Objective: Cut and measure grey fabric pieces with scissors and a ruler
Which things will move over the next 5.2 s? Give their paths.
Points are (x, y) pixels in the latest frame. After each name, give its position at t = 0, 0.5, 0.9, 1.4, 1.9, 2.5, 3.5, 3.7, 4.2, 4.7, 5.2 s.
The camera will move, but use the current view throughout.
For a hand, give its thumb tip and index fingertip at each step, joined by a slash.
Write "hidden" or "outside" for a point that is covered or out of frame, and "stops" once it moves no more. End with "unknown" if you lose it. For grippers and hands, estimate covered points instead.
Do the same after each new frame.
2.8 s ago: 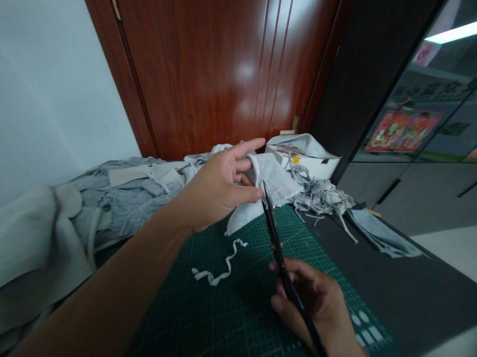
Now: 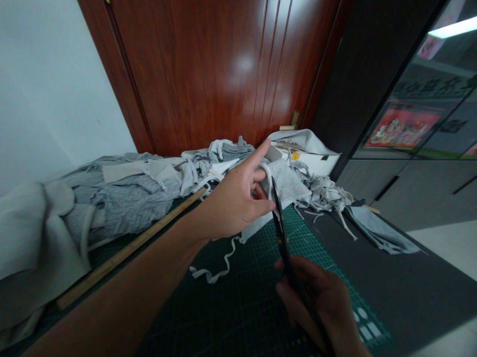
black scissors: (284, 253) (284, 253) (286, 253) (286, 253) (285, 253) (281, 254) (278, 256) (277, 257) (271, 261) stops
light grey fabric piece: (283, 188) (284, 189) (286, 189) (287, 190) (287, 196) (280, 200) (272, 202) (269, 204) (247, 204) (244, 202) (248, 200)
left hand: (283, 207)/(273, 142) (285, 209)/(273, 143) (288, 212)/(275, 145) (289, 210)/(280, 149) (283, 177)/(280, 156) (276, 182)/(280, 164) (263, 175)/(268, 171) (264, 177)/(265, 173) (244, 186)/(225, 168) (248, 182)/(228, 165) (244, 193)/(228, 162)
right hand: (272, 284)/(271, 272) (274, 281)/(271, 271) (274, 279)/(273, 271) (274, 281)/(272, 272) (272, 281)/(271, 272) (272, 285)/(269, 275) (270, 289)/(267, 277) (268, 290)/(266, 279) (266, 297)/(263, 284) stops

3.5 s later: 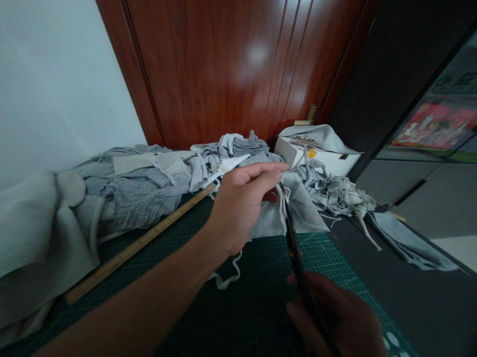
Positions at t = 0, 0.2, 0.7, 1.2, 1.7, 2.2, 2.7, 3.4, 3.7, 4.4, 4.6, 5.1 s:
black scissors: (296, 265) (295, 265) (288, 270) (288, 272) (288, 270) (289, 271) (290, 271) (291, 271) (290, 272) stops
light grey fabric piece: (297, 206) (293, 208) (265, 206) (263, 204) (267, 202) (273, 190) (280, 195) (286, 197) (283, 196) (293, 201) (292, 201) (291, 197)
left hand: (288, 174)/(293, 170) (290, 177)/(289, 172) (264, 185)/(241, 164) (270, 182)/(245, 161) (264, 194)/(245, 157) (277, 202)/(247, 145) (287, 210)/(258, 146) (289, 217)/(275, 150) (286, 218)/(275, 145) (286, 227)/(282, 153) (288, 226)/(282, 153) (286, 225)/(277, 149)
right hand: (287, 302)/(283, 287) (285, 303)/(282, 289) (282, 310)/(278, 294) (281, 312)/(277, 295) (279, 312)/(276, 292) (280, 320)/(276, 294) (282, 322)/(278, 291) (282, 325)/(277, 299) (282, 331)/(277, 300) (284, 344)/(277, 298) (283, 339)/(278, 303) (281, 324)/(278, 303)

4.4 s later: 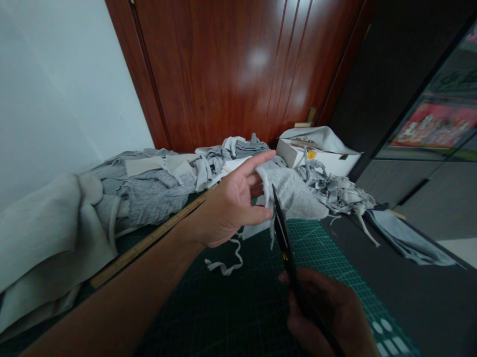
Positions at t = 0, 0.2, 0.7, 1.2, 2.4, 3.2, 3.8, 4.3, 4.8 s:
left hand: (282, 216)/(279, 153) (283, 216)/(278, 153) (281, 214)/(275, 150) (282, 213)/(276, 149) (282, 199)/(270, 154) (287, 207)/(265, 147) (290, 212)/(265, 150) (290, 215)/(268, 152) (287, 216)/(271, 152)
right hand: (283, 321)/(276, 284) (281, 317)/(277, 288) (280, 306)/(278, 289) (281, 313)/(277, 288) (278, 304)/(277, 286) (279, 312)/(276, 290) (279, 315)/(276, 290) (281, 313)/(278, 289) (280, 307)/(279, 287)

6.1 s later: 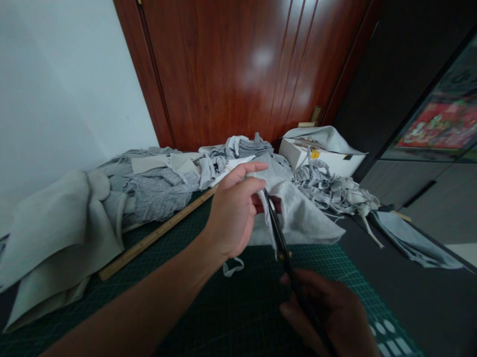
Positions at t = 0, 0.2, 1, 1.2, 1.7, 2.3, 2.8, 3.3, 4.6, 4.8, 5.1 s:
light grey fabric piece: (294, 213) (277, 203) (269, 193) (269, 188) (274, 183) (275, 197) (273, 194) (274, 191) (278, 193) stops
left hand: (270, 182)/(269, 166) (267, 183)/(253, 168) (272, 185)/(251, 152) (274, 189)/(253, 143) (280, 196)/(253, 133) (271, 211)/(261, 140) (264, 210)/(258, 137) (265, 206)/(261, 134) (279, 195)/(264, 144) (279, 196)/(260, 142) (278, 200)/(257, 138)

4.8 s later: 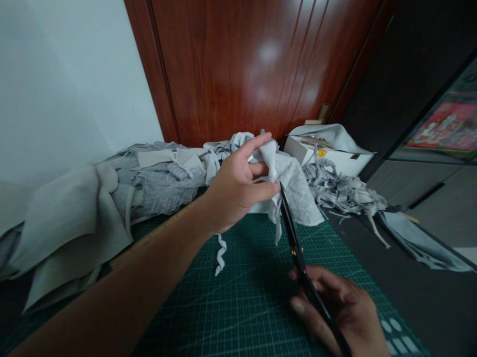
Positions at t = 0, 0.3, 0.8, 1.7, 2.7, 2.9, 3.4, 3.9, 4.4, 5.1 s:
light grey fabric piece: (291, 188) (292, 187) (297, 189) (300, 194) (307, 201) (308, 201) (308, 201) (305, 212) (295, 214) (295, 205)
left hand: (293, 191)/(272, 136) (292, 194)/(268, 133) (296, 206)/(273, 136) (295, 213)/(277, 141) (301, 223)/(279, 148) (302, 225)/(280, 147) (302, 226)/(281, 150) (302, 196)/(283, 161) (294, 186)/(266, 165) (286, 177)/(278, 182)
right hand: (287, 298)/(287, 283) (287, 299)/(286, 282) (291, 308)/(289, 284) (290, 306)/(289, 282) (301, 316)/(292, 286) (311, 328)/(293, 288) (301, 310)/(292, 290) (293, 304)/(288, 286) (287, 303)/(284, 290) (287, 307)/(286, 287)

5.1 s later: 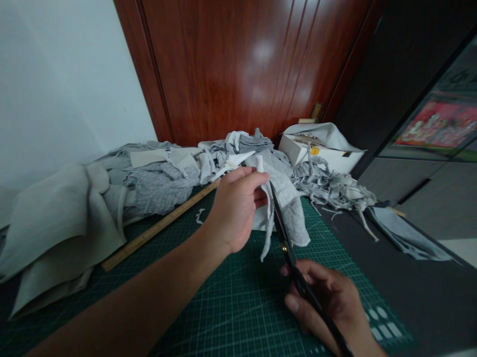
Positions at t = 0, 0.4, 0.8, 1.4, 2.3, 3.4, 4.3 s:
light grey fabric piece: (285, 201) (290, 203) (290, 205) (291, 208) (292, 208) stops
left hand: (276, 175)/(269, 179) (292, 182)/(280, 174) (279, 172)/(279, 174) (269, 173)/(271, 182) (275, 175)/(271, 187) (278, 181)/(275, 192) (286, 179)/(271, 185)
right hand: (279, 301)/(279, 282) (281, 296)/(280, 280) (282, 293)/(281, 277) (284, 291)/(282, 276) (280, 296)/(283, 279) (287, 306)/(284, 277) (276, 302)/(281, 283)

